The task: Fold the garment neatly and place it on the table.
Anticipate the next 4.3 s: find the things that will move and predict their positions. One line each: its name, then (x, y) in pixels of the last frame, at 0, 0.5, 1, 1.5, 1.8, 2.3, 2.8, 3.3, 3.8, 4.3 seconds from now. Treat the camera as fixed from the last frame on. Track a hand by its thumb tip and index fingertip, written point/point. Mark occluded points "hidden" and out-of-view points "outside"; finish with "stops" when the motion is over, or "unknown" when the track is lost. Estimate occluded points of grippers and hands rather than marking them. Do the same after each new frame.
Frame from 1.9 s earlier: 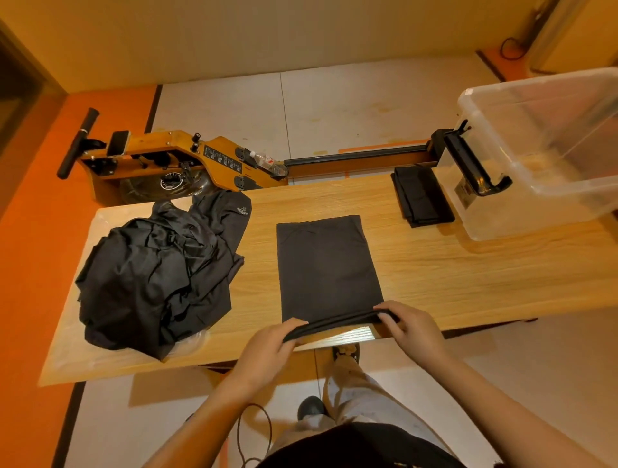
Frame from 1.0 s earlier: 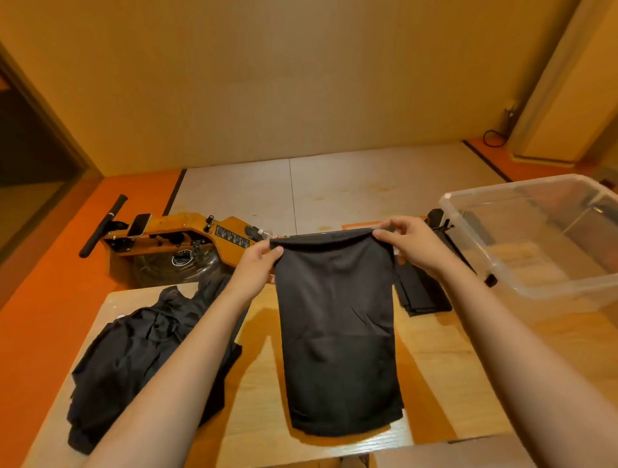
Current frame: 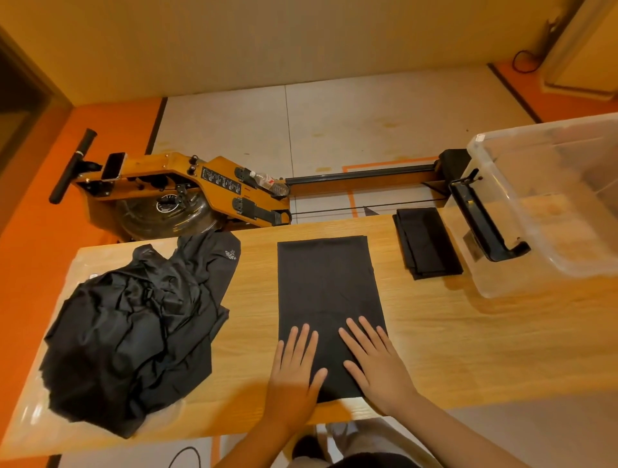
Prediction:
black folded garment: (328, 311) (331, 317) (329, 305) (329, 279) (330, 298) (330, 306) (331, 306) (327, 308) (331, 308) (325, 288)
left hand: (322, 363)/(313, 339) (297, 251)/(294, 229) (295, 239)/(294, 234) (293, 228)/(291, 224) (294, 284)/(289, 283) (298, 342)/(302, 337) (301, 349)/(305, 346) (305, 300)/(295, 281) (322, 300)/(316, 273) (338, 304)/(311, 284)
right hand: (347, 360)/(344, 333) (347, 244)/(348, 225) (348, 235)/(345, 232) (354, 220)/(347, 215) (364, 273)/(359, 266) (378, 330)/(369, 322) (380, 337)/(373, 326) (345, 287)/(342, 277) (335, 287)/(338, 269) (341, 290)/(340, 268)

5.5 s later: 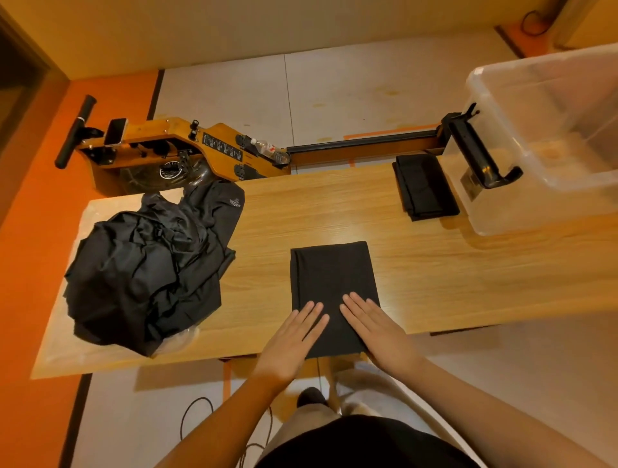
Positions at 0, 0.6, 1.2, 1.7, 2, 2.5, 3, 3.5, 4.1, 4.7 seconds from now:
black folded garment: (334, 294) (330, 284) (328, 276) (326, 272) (328, 273) (334, 276) (333, 276) (328, 274) (331, 287) (370, 244)
left hand: (292, 346)/(323, 309) (297, 284)/(297, 280) (299, 255)/(287, 265) (321, 277)/(316, 262) (323, 276)/(317, 254) (327, 255)/(328, 244) (326, 248)/(322, 248) (323, 273)/(317, 260) (323, 268)/(324, 258) (339, 270)/(346, 250)
right hand: (367, 347)/(342, 300) (352, 279)/(348, 279) (358, 259)/(367, 262) (326, 280)/(326, 261) (333, 277)/(339, 257) (356, 256)/(369, 240) (366, 258)/(373, 251) (329, 278)/(330, 261) (343, 269)/(341, 258) (383, 294)/(382, 276)

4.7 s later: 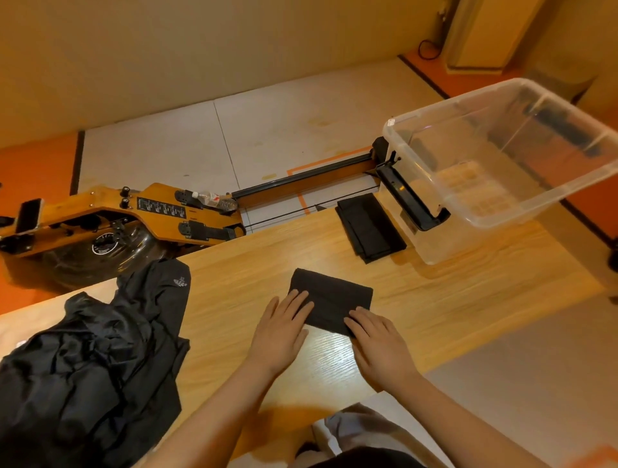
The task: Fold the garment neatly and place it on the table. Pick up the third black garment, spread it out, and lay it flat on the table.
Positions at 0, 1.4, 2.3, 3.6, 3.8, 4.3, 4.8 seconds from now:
black folded garment: (330, 300) (329, 286) (374, 215) (371, 228) stops
left hand: (305, 334)/(308, 309) (310, 273)/(311, 262) (354, 188)/(354, 181) (362, 208)/(362, 185) (340, 214)/(334, 187) (185, 319)/(162, 289) (66, 422)/(46, 392)
right hand: (354, 349)/(349, 328) (358, 282)/(361, 275) (385, 233)/(396, 231) (358, 252)/(373, 229) (341, 258)/(346, 229) (209, 315)/(202, 282) (71, 406)/(89, 368)

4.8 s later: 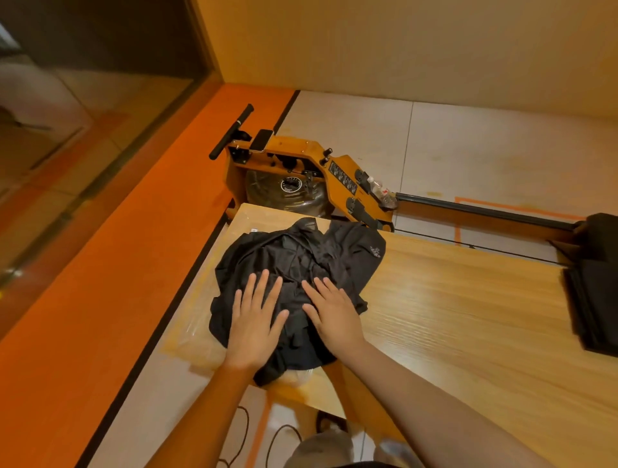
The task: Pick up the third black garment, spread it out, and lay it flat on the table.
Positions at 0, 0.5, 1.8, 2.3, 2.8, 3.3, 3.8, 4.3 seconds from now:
black sleeveless shirt: (290, 299) (293, 298) (323, 245) (450, 170) (487, 251) (443, 313) (435, 313) (444, 318)
left hand: (286, 307)/(278, 276) (289, 290)/(278, 286) (331, 81)/(328, 88) (445, 50)/(410, 49) (499, 295)/(485, 279) (400, 317)/(403, 277) (367, 278)/(374, 280) (346, 313)/(357, 313)
right hand: (300, 299)/(304, 278) (315, 294)/(322, 281) (416, 150)/(404, 160) outside (573, 273)/(582, 282) (431, 371)/(439, 328) (455, 384)/(457, 381) outside/(572, 466)

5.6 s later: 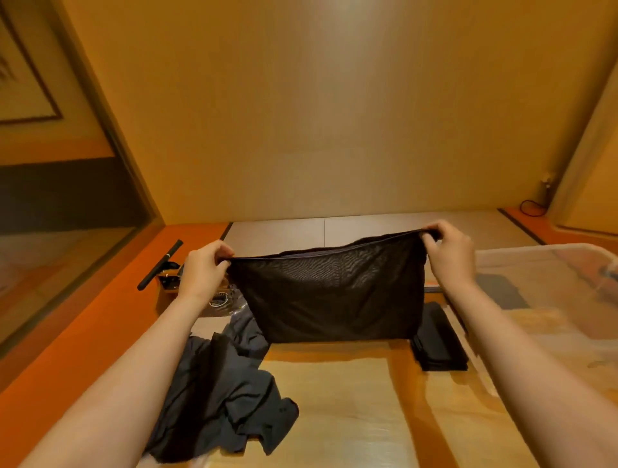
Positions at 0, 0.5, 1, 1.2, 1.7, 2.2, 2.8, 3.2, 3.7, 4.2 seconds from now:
black sleeveless shirt: (333, 294) (325, 190) (338, 209) (361, 247) (344, 352) (319, 380) (325, 380) (323, 331) (332, 277) (339, 250)
left hand: (227, 261)/(233, 255) (218, 109)/(223, 101) (237, 164)/(243, 156) (258, 244)/(262, 237) (327, 437)/(323, 429) (267, 439)/(272, 430) (267, 394)/(258, 398) (254, 324)/(255, 330) (225, 234)/(225, 232) (195, 183)/(205, 173)
right hand: (425, 232)/(421, 231) (434, 96)/(429, 94) (448, 140)/(444, 139) (444, 163)/(441, 163) (338, 289)/(332, 286) (334, 418)/(340, 388) (368, 445)/(367, 441) (410, 345)/(406, 335) (449, 231)/(437, 222) (490, 147)/(475, 139)

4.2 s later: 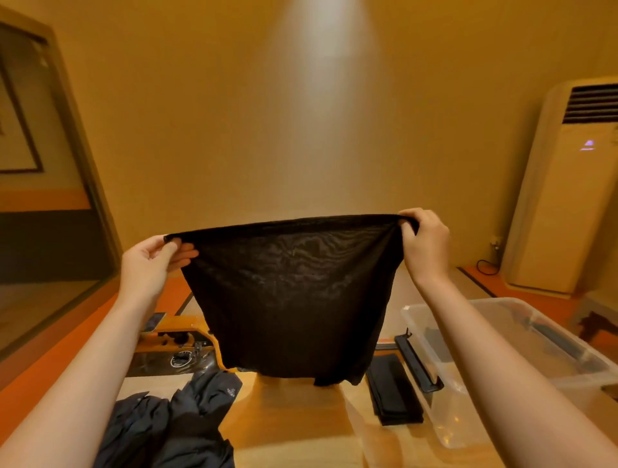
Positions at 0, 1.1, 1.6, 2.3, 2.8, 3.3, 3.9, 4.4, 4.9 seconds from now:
black sleeveless shirt: (295, 299) (289, 231) (290, 284) (303, 441) outside outside outside (302, 434) (311, 438)
left hand: (174, 241)/(184, 233) (190, 147)/(194, 145) (188, 264)/(193, 264) outside outside outside (211, 419)/(211, 430) (252, 402)/(240, 382) outside
right hand: (408, 219)/(398, 213) (375, 134)/(371, 134) (389, 247)/(385, 244) (437, 450)/(427, 447) outside outside (413, 400)/(408, 400) (366, 389)/(380, 376) outside/(419, 461)

